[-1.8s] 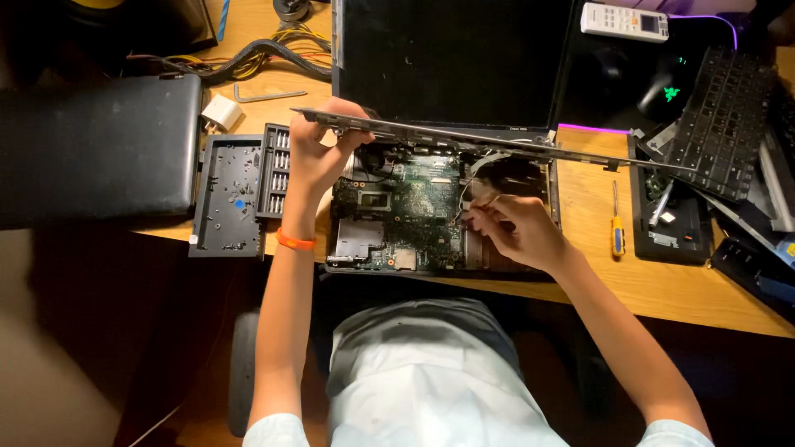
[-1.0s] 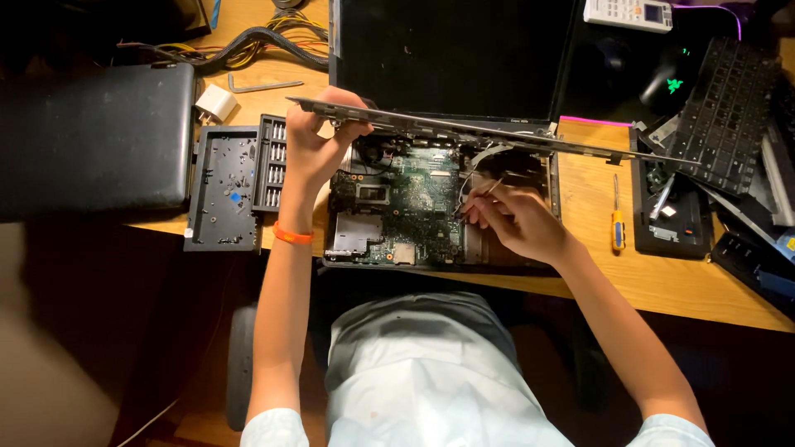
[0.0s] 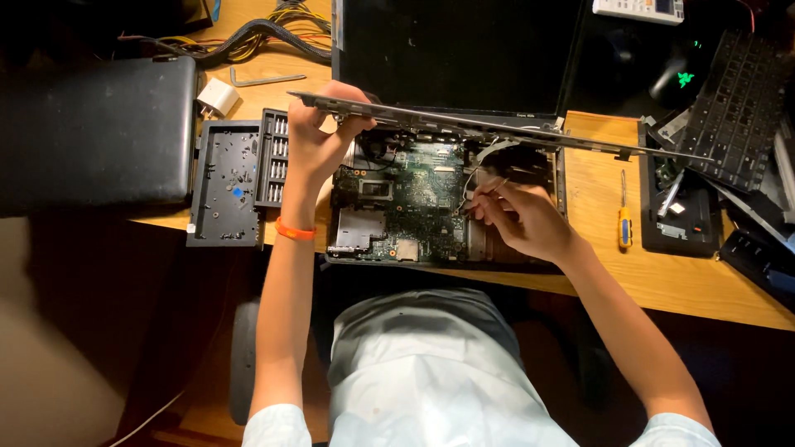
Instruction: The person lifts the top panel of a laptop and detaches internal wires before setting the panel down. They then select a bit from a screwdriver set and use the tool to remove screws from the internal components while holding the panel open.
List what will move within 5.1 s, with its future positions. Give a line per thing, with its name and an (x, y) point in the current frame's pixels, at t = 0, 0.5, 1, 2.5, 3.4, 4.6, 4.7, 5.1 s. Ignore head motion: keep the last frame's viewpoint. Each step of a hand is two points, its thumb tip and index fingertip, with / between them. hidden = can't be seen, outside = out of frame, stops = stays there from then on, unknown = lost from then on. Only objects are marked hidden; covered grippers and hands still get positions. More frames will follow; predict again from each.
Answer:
silver laptop top panel with touchpad: (492, 128) (488, 126) (491, 150) (490, 130) (488, 124) (480, 151) (479, 143) (492, 131)
red tweezers: (487, 196) (472, 204) hidden (486, 192) hidden hidden hidden (528, 170)
left hand: (375, 116)/(368, 109) (372, 115)/(364, 106) (371, 133)/(363, 96) (366, 115)/(354, 106) (368, 113)/(348, 90) (478, 194)/(479, 184) (472, 194)/(479, 184) (481, 199)/(483, 188)
right hand: (481, 204)/(475, 202) (467, 210)/(471, 208) (473, 207)/(467, 204) (481, 211)/(479, 204) (464, 215)/(462, 218) (467, 216)/(461, 217) (464, 213)/(459, 214) (539, 175)/(530, 165)

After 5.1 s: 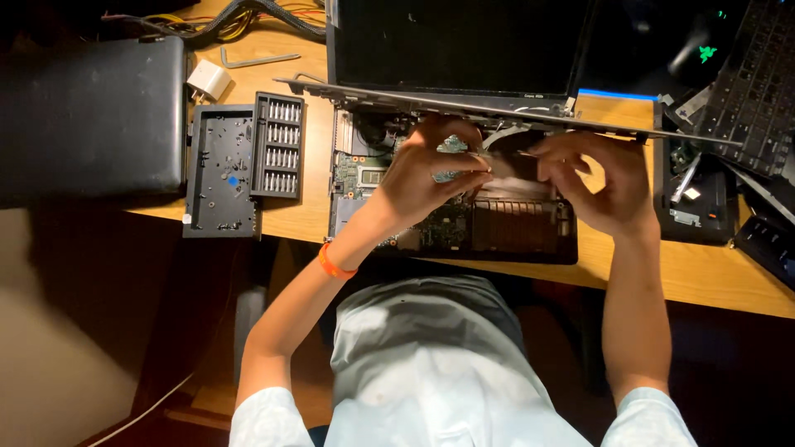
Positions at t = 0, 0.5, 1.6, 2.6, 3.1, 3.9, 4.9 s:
silver laptop top panel with touchpad: (499, 113) (496, 121) (500, 128) (505, 106) (500, 70) (505, 71) (496, 107)
red tweezers: (537, 154) hidden hidden (504, 178) (494, 178) (487, 182) (489, 186)
left hand: (487, 185)/(489, 173) (484, 189)/(486, 177) (484, 201)/(481, 185) (471, 159)/(476, 150) (463, 147)/(471, 132) (411, 92)/(415, 91) (379, 130)/(410, 110)
right hand: (548, 160)/(540, 149) (476, 197)/(477, 181) (486, 211)/(482, 189) (493, 191)/(488, 185) (486, 193)/(484, 190) (482, 197)/(476, 193) (483, 200)/(476, 195)

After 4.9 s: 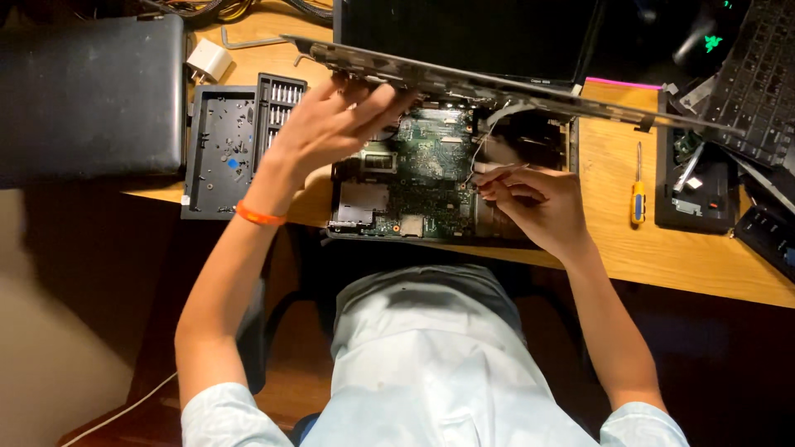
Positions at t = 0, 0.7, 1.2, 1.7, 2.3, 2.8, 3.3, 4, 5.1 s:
silver laptop top panel with touchpad: (509, 91) (501, 73) (504, 76) (509, 97) (519, 92) (510, 86) (509, 100) (503, 100) (493, 106)
left hand: (387, 114)/(420, 92) (357, 105)/(378, 85) (364, 115)/(382, 94) (479, 183)/(476, 156) (481, 174)/(482, 158) (483, 176)/(482, 162) (473, 174)/(480, 160) (478, 170)/(471, 158) (475, 181)/(477, 169)
right hand: (493, 187)/(486, 182) (492, 187)/(486, 185) (481, 192)/(477, 183) (477, 192)/(474, 177) (481, 190)/(477, 174) (484, 188)/(477, 177) (476, 174)/(467, 168) (499, 178)/(501, 139) (489, 162)/(485, 146)

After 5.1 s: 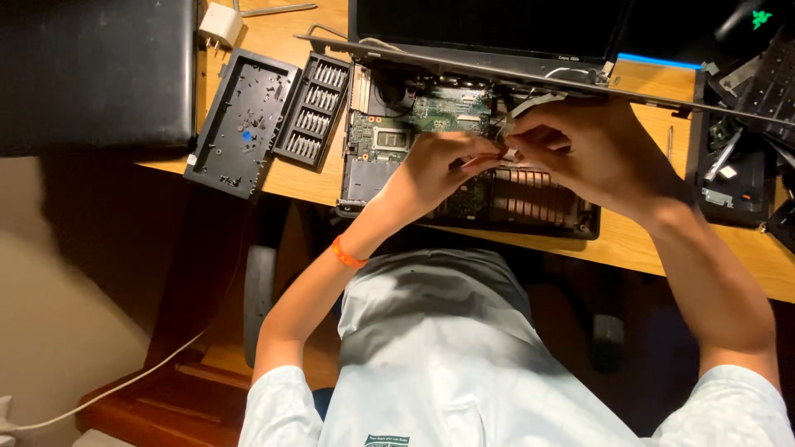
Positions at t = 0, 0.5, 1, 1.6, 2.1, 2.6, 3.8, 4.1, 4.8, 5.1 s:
silver laptop top panel with touchpad: (540, 82) (540, 82) (540, 82) (540, 82) (540, 82) (540, 82) (534, 52) (539, 77) (468, 159) (466, 166)
red tweezers: hidden hidden hidden hidden hidden hidden (550, 165) (665, 170) (611, 158) (611, 158)
left hand: (495, 167)/(497, 153) (500, 165)/(504, 154) (491, 169)/(501, 160) (501, 168)/(500, 157) (505, 169)/(504, 157) (496, 165)/(504, 156) (444, 106)/(447, 56) (437, 124)/(446, 75) (407, 210)/(418, 236) (408, 224)/(432, 253)
right hand: (513, 146)/(509, 129) (517, 152)/(513, 136) (513, 165)/(510, 148) (515, 157)/(509, 144) (510, 157)/(512, 151) (506, 164)/(504, 153) (574, 167)/(576, 157) (668, 171)/(683, 170) (717, 180)/(715, 175) (699, 170)/(709, 172)

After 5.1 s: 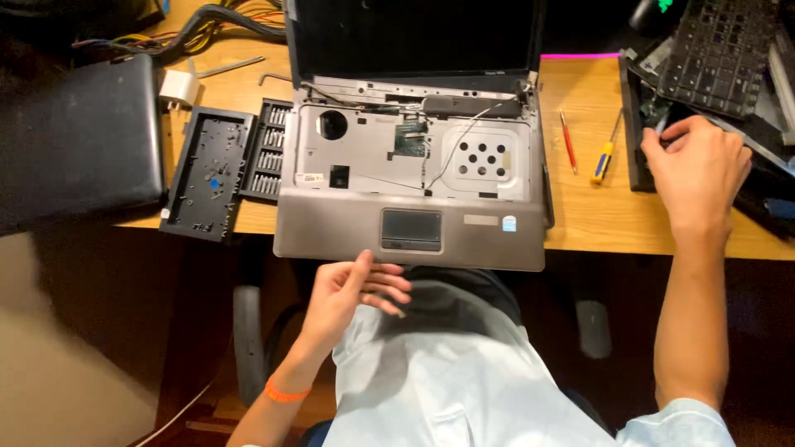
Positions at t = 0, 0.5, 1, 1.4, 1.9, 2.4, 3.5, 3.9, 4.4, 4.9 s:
silver precision screwdriver: (660, 127) (658, 135) (687, 123) (587, 137) (564, 86) hidden (554, 71) (557, 79) hidden hidden
left hand: (363, 251)/(395, 272) (389, 265)/(425, 275) (424, 325)/(440, 331) (365, 279)/(387, 282) (495, 159)/(494, 116) (487, 131)/(512, 89) (450, 48)/(450, 19) (513, 109)/(517, 94) (491, 110)/(514, 76) (493, 115)/(519, 82)
right hand: (657, 143)/(668, 143) (665, 163)/(678, 163) (701, 148)/(708, 137) (622, 104)/(605, 120) (539, 91)/(538, 64) (535, 55)/(532, 77) (526, 45)/(528, 28) (527, 41)/(520, 42) (506, 52)/(513, 30) (526, 48)/(542, 37)

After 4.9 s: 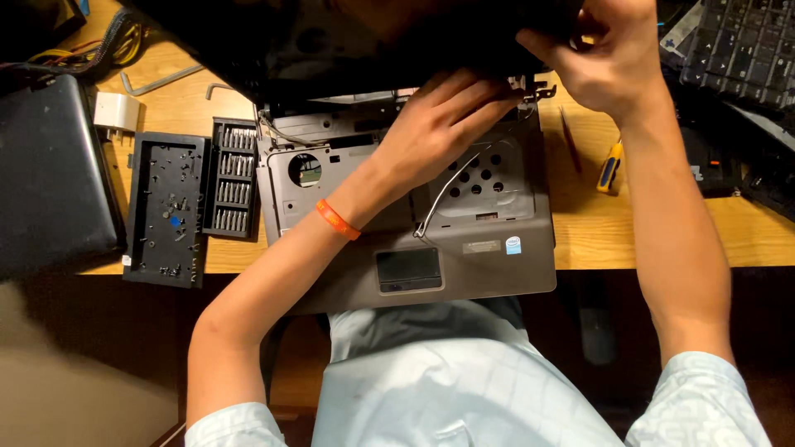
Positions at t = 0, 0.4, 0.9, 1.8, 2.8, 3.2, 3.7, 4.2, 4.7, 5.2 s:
black laptop screen: (373, 42) (397, 45) (390, 48) (378, 52) (393, 78) (382, 82) (355, 81) (367, 57) (360, 68) (352, 70)
silver precision screwdriver: hidden hidden hidden hidden (598, 109) (587, 138) (561, 180) (524, 240) (536, 186) hidden
left hand: (490, 125)/(519, 88) (468, 139)/(487, 122) (556, 179)/(570, 158) (536, 203)/(530, 173) (511, 238)/(487, 240) (528, 247)/(506, 241) (460, 235)/(426, 219) (407, 185)/(379, 150) (345, 174)/(300, 145) (359, 170)/(311, 137)
right hand: (526, 35)/(545, 21) (538, 27)/(557, 26) (531, 18)/(557, 37) (525, 43)/(535, 30) (564, 1)/(561, 29) outside/(542, 22) outside/(523, 62) (459, 7)/(477, 44) (534, 39)/(427, 21) (421, 264)/(413, 235)

